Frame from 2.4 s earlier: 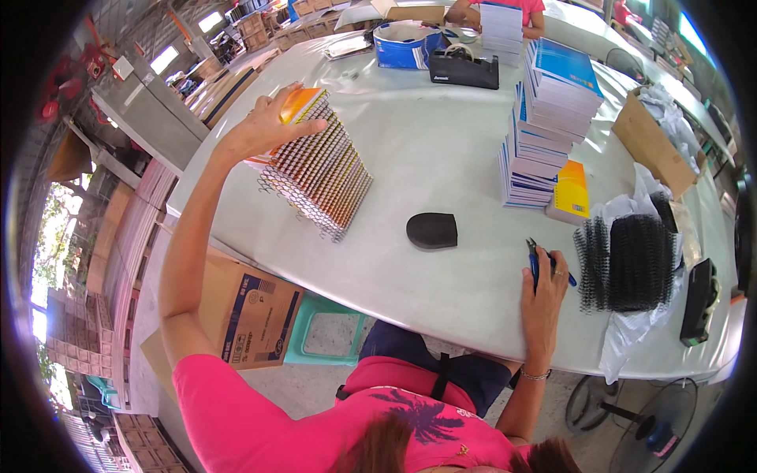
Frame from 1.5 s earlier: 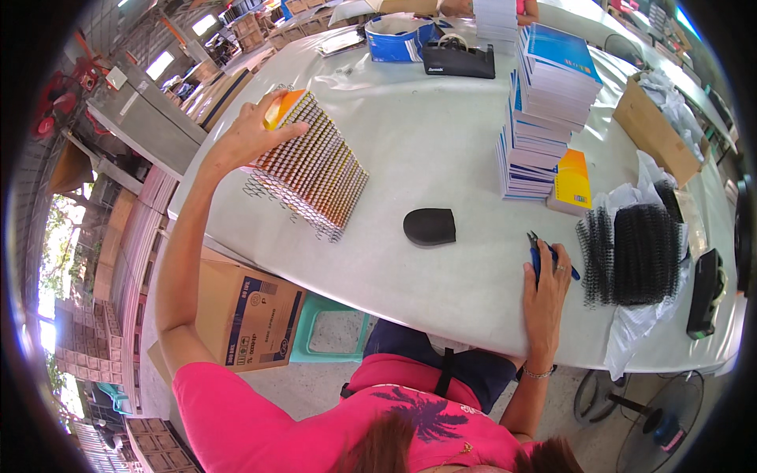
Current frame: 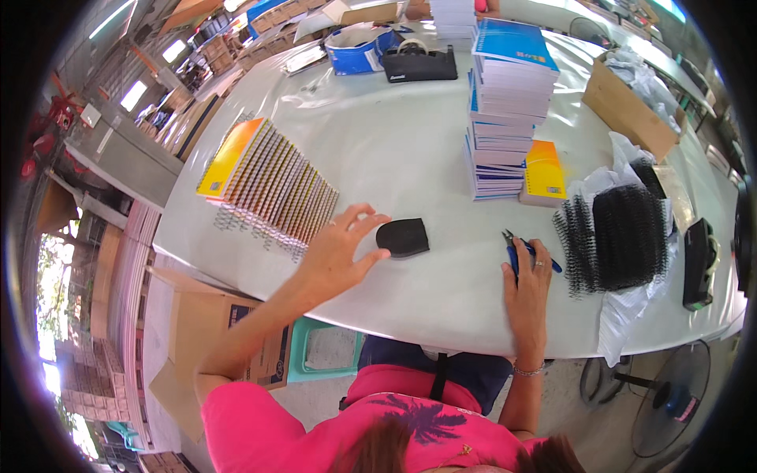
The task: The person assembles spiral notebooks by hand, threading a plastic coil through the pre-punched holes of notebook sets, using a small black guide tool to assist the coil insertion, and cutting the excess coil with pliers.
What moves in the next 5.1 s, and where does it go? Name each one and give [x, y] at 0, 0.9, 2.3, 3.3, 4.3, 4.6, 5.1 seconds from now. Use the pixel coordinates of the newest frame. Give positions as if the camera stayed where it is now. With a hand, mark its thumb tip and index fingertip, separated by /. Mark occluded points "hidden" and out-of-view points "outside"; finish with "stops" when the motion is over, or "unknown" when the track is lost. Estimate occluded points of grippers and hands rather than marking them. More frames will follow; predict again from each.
black coil guide tool: [403, 238] [436, 182] stops
yellow-orange notebook: [544, 169] [549, 170] [481, 246] [463, 257] [465, 256] [465, 255] [452, 244]
black spiral coil: hidden hidden hidden [649, 258] [527, 279] [528, 287] [524, 282]
left hand: [385, 252]/[387, 217] [424, 197]/[423, 179] [457, 236]/[467, 223] [497, 276]/[469, 247] [494, 273]/[473, 250] [492, 272]/[474, 249] [476, 258]/[454, 229]
right hand: [510, 267]/[522, 242] [555, 170]/[567, 168] [636, 246]/[645, 245] [636, 244]/[650, 222] [505, 278]/[513, 262] [507, 278]/[510, 266] [500, 267]/[502, 261]

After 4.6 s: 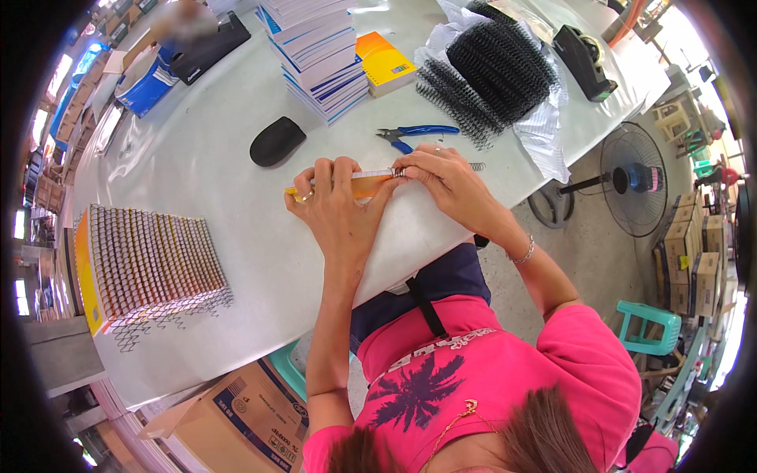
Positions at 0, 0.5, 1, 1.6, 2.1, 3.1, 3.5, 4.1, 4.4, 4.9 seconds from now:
black coil guide tool: [276, 142] [276, 142] [262, 151] [345, 163] [358, 196] [351, 197] [341, 211] [325, 212] [331, 204] [338, 207]
yellow-orange notebook: [352, 186] [334, 184] [295, 236] [306, 232] [306, 230] [311, 229] [311, 231] [303, 224] [331, 229] [332, 231]
black spiral coil: [435, 169] [428, 168] [382, 215] [406, 222] [389, 232] [385, 234] [388, 235] [390, 228] [380, 223] [381, 231]
left hand: [390, 182]/[357, 174] [365, 181]/[324, 170] [328, 233]/[283, 228] [354, 237]/[290, 220] [342, 235]/[290, 222] [343, 235]/[262, 203] [340, 238]/[270, 201] [339, 233]/[276, 199] [339, 234]/[285, 199] [336, 231]/[294, 207]
right hand: [409, 177]/[403, 163] [394, 171]/[392, 165] [282, 148]/[269, 116] [363, 198]/[347, 175] [387, 232]/[368, 209] [376, 217]/[361, 205] [356, 236]/[343, 210] [341, 238]/[330, 219] [342, 220]/[336, 211] [345, 212]/[338, 200]

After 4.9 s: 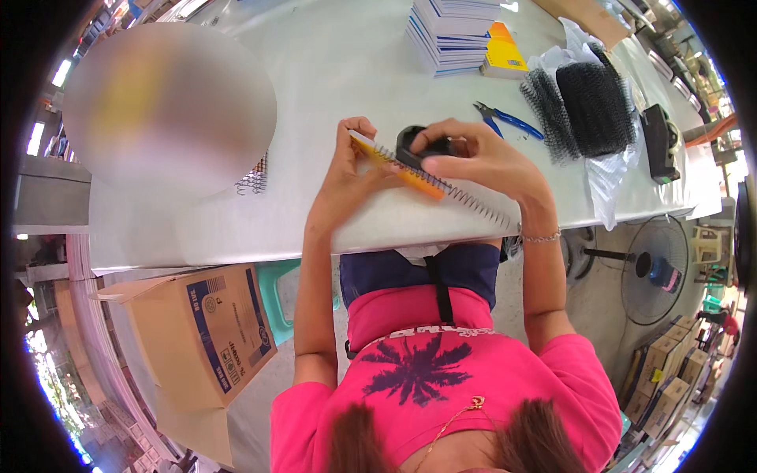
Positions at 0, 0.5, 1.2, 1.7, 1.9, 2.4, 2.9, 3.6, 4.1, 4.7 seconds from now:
black coil guide tool: [418, 145] [406, 135] [417, 116] [416, 113] [400, 130] [398, 124] [422, 96] stops
blue-handled cutting pliers: [500, 118] [500, 118] [500, 118] [500, 118] [500, 118] [500, 118] [500, 118] [500, 118] [480, 120] [496, 93]
yellow-orange notebook: [397, 167] [398, 165] [400, 160] [412, 160] [400, 162] [401, 163] [415, 150] [388, 162] [412, 149] [427, 155]
black spiral coil: [442, 187] [430, 178] [439, 163] [446, 151] [427, 175] [422, 162] [416, 134] [419, 132] [421, 131] [432, 138]
left hand: [401, 168]/[371, 128] [396, 167]/[369, 118] [370, 144]/[372, 133] [374, 148]/[378, 138] [372, 149]/[374, 138] [369, 148]/[358, 132] [387, 154]/[373, 143] [368, 166]/[358, 155] [368, 162]/[363, 144] [375, 150]/[371, 138]
right hand: [427, 149]/[419, 139] [406, 157]/[406, 141] [418, 167]/[414, 134] [430, 127]/[418, 124] [404, 152]/[403, 136] [404, 139]/[402, 126] [418, 127]/[422, 91] [399, 145]/[398, 122] [465, 143]/[508, 116] [483, 114]/[514, 108]

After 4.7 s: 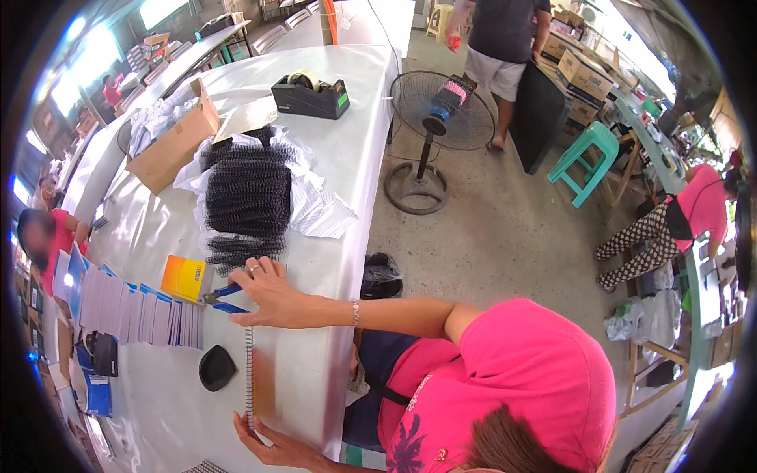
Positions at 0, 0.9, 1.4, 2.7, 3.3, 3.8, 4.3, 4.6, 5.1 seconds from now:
blue-handled cutting pliers: [224, 298] [255, 420] [263, 414] [235, 318] stops
yellow-orange notebook: [263, 381] [248, 378] [245, 374] hidden hidden hidden hidden hidden hidden
yellow-orange notebook: [183, 277] [183, 277] [183, 277] [183, 277] [183, 277] [195, 260] [176, 233] [201, 336] [249, 389]
black spiral coil: [250, 372] [249, 357] [240, 355] hidden outside outside hidden hidden hidden
left hand: [248, 423]/[241, 416] [261, 410]/[243, 398] [260, 403]/[244, 395] unknown
right hand: [236, 324]/[238, 285] [287, 410]/[253, 388] [294, 406]/[265, 386] [252, 315]/[235, 291] [207, 273]/[195, 259] [202, 259]/[207, 241] [195, 246]/[202, 241] [237, 279]/[235, 268] [271, 171]/[273, 166]

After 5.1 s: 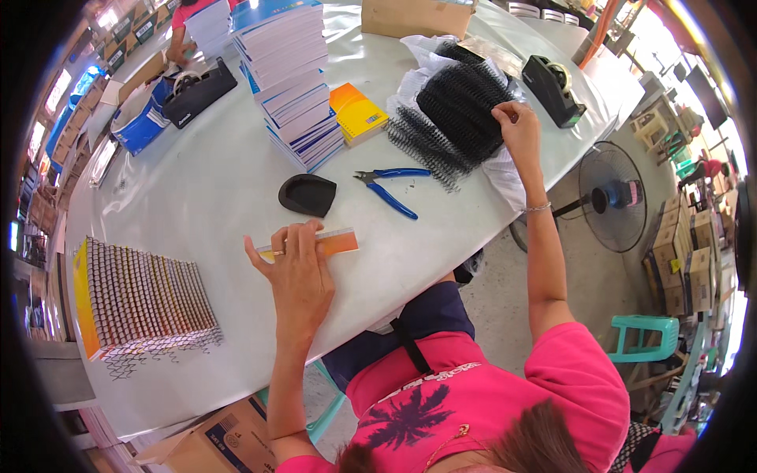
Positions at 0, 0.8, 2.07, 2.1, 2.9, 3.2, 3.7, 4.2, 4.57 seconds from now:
black coil guide tool: [307, 195] [307, 195] [307, 195] [307, 195] [305, 197] [307, 202] [336, 251] [334, 233] [334, 242]
yellow-orange notebook: [319, 246] [319, 248] [314, 247] [314, 246] [288, 270] stops
black spiral coil: hidden [404, 208] [393, 214] [393, 211] [374, 244] [372, 258] [369, 270] [378, 256] [370, 258]
left hand: [319, 252]/[318, 231] [358, 233]/[323, 228] [352, 229]/[323, 224] [350, 229]/[323, 224] [309, 258]/[270, 250] [313, 265]/[263, 253] [319, 265]/[268, 252] [319, 268]/[269, 253] [319, 265]/[256, 240]
right hand: [495, 110]/[498, 109] [412, 156]/[401, 149] [361, 219]/[364, 212] [361, 219]/[363, 212] [331, 207]/[305, 194] [325, 227]/[291, 202] [363, 272]/[322, 241] [342, 254]/[322, 223] [343, 259]/[318, 231]

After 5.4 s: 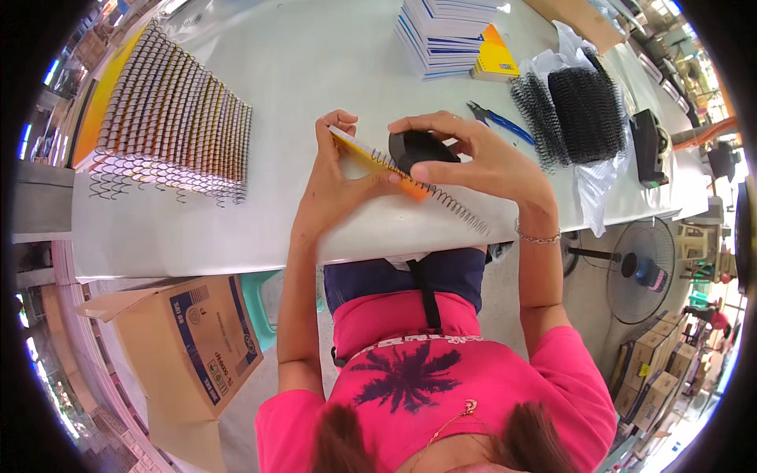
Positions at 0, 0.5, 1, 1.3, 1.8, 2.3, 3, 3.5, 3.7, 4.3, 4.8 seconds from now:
black coil guide tool: [421, 153] [417, 144] [410, 122] [407, 137] [402, 119] [394, 125] [422, 105] stops
blue-handled cutting pliers: [496, 121] [496, 121] [496, 121] [496, 121] [496, 121] [495, 123] [495, 126] [393, 191] [385, 200] [377, 208] [403, 237]
yellow-orange notebook: [378, 164] [380, 169] [390, 168] [393, 172] [394, 174] [396, 175] [401, 164] [403, 162] [401, 163] [399, 165] [397, 159]
black spiral coil: [432, 190] [432, 194] [436, 178] [427, 177] [421, 171] [412, 167] [410, 145] [402, 141] [392, 144] [388, 149] [385, 145]
left hand: [401, 186]/[350, 123] [399, 187]/[354, 128] [391, 170]/[358, 124] [380, 163]/[362, 126] [378, 162]/[361, 122] [379, 161]/[362, 118] [365, 151]/[361, 147] [364, 165]/[362, 156] [362, 167]/[361, 161] [362, 178]/[359, 164] [362, 182]/[355, 160]
right hand: [421, 189]/[400, 144] [406, 166]/[394, 127] [398, 138]/[390, 110] [396, 154]/[388, 120] [392, 145]/[381, 122] [390, 147]/[378, 119] [489, 141]/[504, 112] [398, 217]/[411, 167] [389, 224]/[399, 177] [385, 232]/[390, 189] [405, 235]/[383, 208]

